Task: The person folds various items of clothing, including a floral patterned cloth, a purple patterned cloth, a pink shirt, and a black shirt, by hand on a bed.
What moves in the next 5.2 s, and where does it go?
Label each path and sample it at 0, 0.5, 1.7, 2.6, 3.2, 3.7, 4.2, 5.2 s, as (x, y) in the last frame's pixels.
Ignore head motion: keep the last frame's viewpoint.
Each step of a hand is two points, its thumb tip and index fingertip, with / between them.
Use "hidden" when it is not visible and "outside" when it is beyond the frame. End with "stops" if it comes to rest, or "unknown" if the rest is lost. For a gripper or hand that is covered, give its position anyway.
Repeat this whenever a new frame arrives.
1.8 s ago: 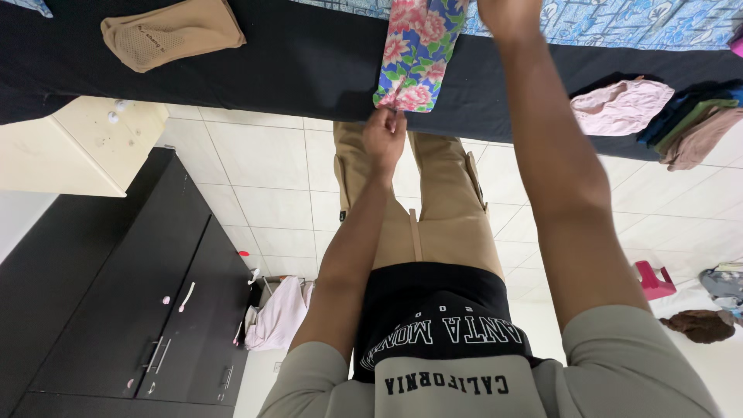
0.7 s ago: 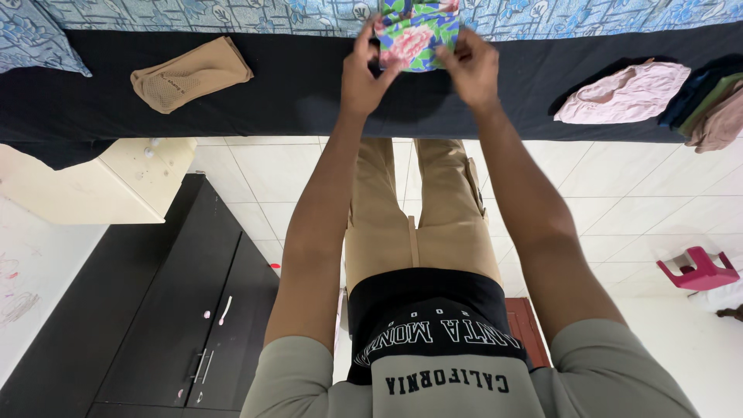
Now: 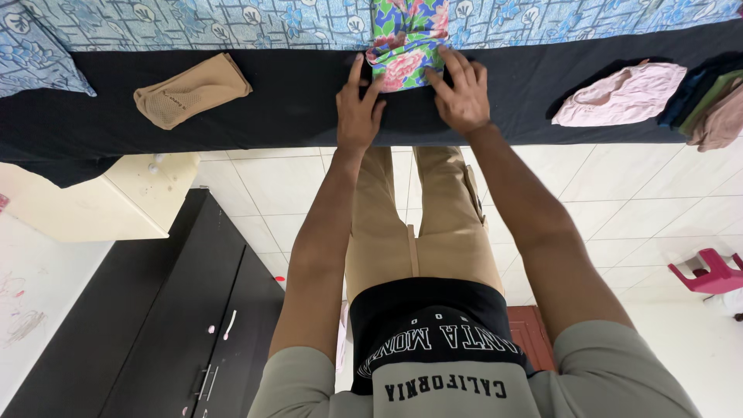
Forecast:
blue floral cloth with pink flowers: (407, 46) (414, 54) (405, 26) (582, 61) (546, 14) (704, 17) stops
left hand: (382, 102)/(382, 80) (385, 103)/(388, 101) (412, 39)/(409, 34) (670, 88)/(675, 67) (618, 78)/(672, 28) (529, 141)/(549, 97) (359, 293)/(351, 278) (47, 279)/(35, 273)
right hand: (441, 89)/(430, 71) (448, 99)/(440, 95) (462, 34)/(471, 29) (723, 99)/(722, 95) (665, 41)/(713, 4) (632, 131)/(685, 100) (394, 283)/(383, 276) (155, 297)/(144, 287)

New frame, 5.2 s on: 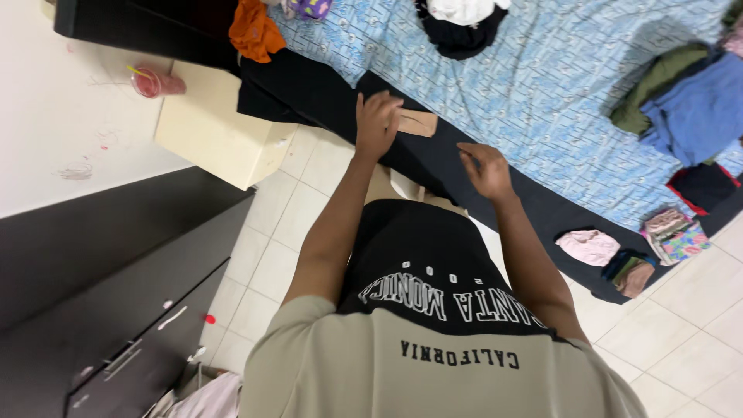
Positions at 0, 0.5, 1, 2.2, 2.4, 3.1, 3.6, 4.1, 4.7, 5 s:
purple patterned cloth: (312, 8) (312, 8) outside (582, 215) (695, 288) (700, 320) (640, 287) (690, 308) (684, 313) (683, 305)
left hand: (398, 112)/(399, 104) (351, 27)/(340, 11) (367, 36)/(364, 15) (464, 140)/(464, 123) (583, 255)/(594, 221) (642, 244)/(635, 246) (592, 206)/(593, 201) (617, 227)/(608, 223) (658, 257)/(663, 249) (603, 219)/(616, 213)
right hand: (464, 154)/(461, 145) (453, 136)/(453, 130) (435, 111)/(437, 102) (600, 179)/(609, 168) (653, 231)/(673, 216) outside (642, 259)/(640, 249) (682, 271)/(682, 265) (619, 259)/(605, 243) (675, 264)/(663, 256)

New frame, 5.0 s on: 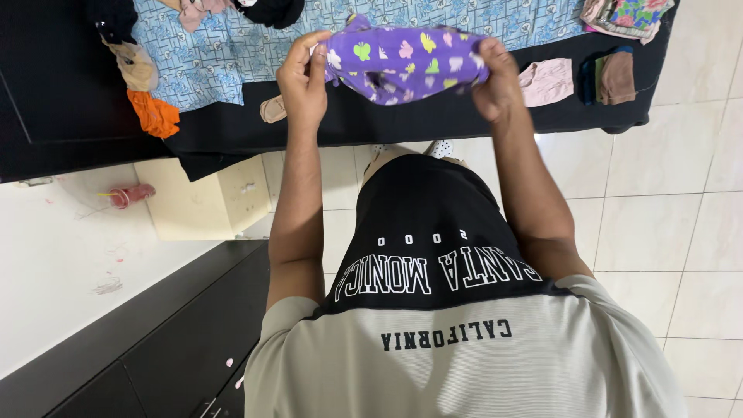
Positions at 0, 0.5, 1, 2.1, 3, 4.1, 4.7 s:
purple patterned cloth: (402, 64) (422, 67) (444, 50) (414, 66) (414, 75) (422, 70) (423, 72)
left hand: (325, 46)/(328, 32) (347, 62)/(345, 57) (380, 37)/(381, 30) (366, 94)/(367, 93) (371, 80)/(370, 85) (379, 85)/(373, 66) (402, 99)/(398, 73)
right hand: (479, 45)/(470, 47) (508, 44)/(510, 42) (517, 27)/(518, 25) (458, 84)/(458, 82) (455, 74)/(457, 75) (456, 67)/(459, 60) (436, 103)/(452, 72)

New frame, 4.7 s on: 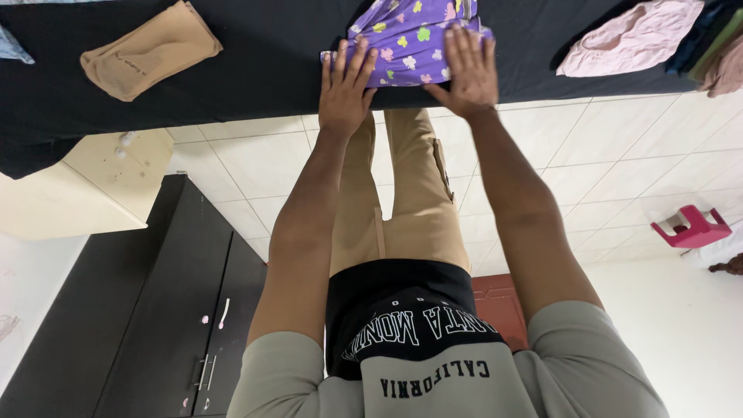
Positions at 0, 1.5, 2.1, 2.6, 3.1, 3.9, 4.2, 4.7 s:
purple patterned cloth: (412, 44) (368, 15) (397, 16) (387, 6) (409, 17) outside outside (388, 16)
left hand: (377, 86)/(373, 49) (335, 47)/(290, 23) (367, 73)/(359, 32) (374, 52)/(352, 9) (395, 44)/(375, 7) outside (391, 3)/outside (382, 74)/(370, 64)
right hand: (425, 87)/(452, 32) (411, 12)/outside (434, 18)/outside (404, 8)/(395, 1) (407, 50)/(401, 41) outside (385, 20)/outside (396, 9)/outside

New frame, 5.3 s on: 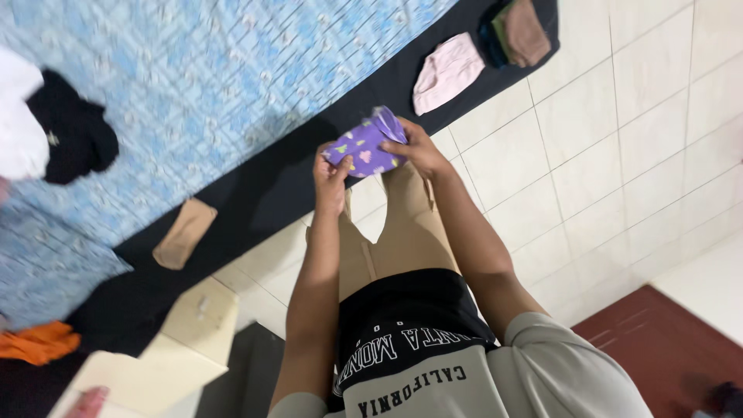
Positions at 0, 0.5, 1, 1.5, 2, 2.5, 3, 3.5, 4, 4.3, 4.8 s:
purple patterned cloth: (367, 146) (482, 20) outside (425, 0) (455, 30) stops
dusty pink garment: hidden (144, 172) (144, 172) (144, 172) (144, 172) (144, 172) (144, 172) (144, 172) (144, 172) outside (119, 348)
left hand: (350, 156)/(339, 144) (460, 23)/outside (454, 30)/outside (441, 39)/outside (414, 148)/(394, 122) (352, 299)/(320, 294) (247, 390)/(224, 389) (122, 394)/(111, 390) (70, 264)/(48, 260) (45, 238)/(21, 229) (99, 415)/(54, 399)
right hand: (382, 149)/(379, 124) (512, 13)/(506, 4) outside outside (516, 93)/(520, 58) (410, 225)/(399, 214) (272, 326)/(265, 319) (184, 356)/(177, 350) (193, 371)/(184, 368) (254, 349)/(248, 343) (150, 378)/(114, 355)

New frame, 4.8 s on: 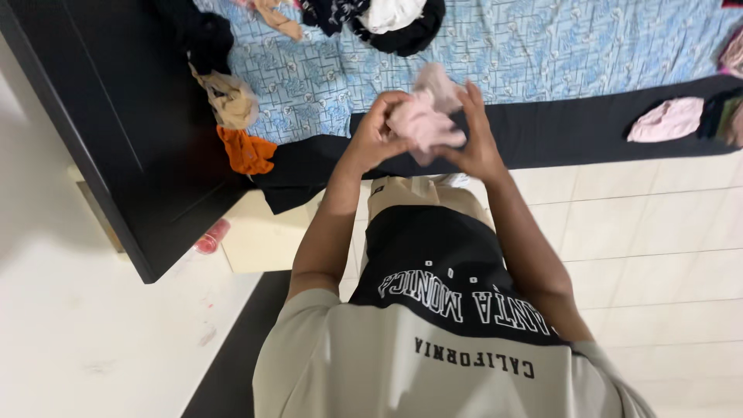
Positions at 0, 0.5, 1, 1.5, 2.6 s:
dusty pink garment: (425, 114) (544, 181) (610, 178) (638, 187) (615, 199)
left hand: (408, 141)/(404, 104) (520, 183)/(541, 145) (621, 194)/(640, 160) (550, 197)/(547, 184) (539, 213)/(533, 212)
right hand: (441, 144)/(458, 100) (566, 180)/(563, 158) (642, 156)/(651, 152) (740, 149)/(734, 153) (704, 172)/(705, 173)

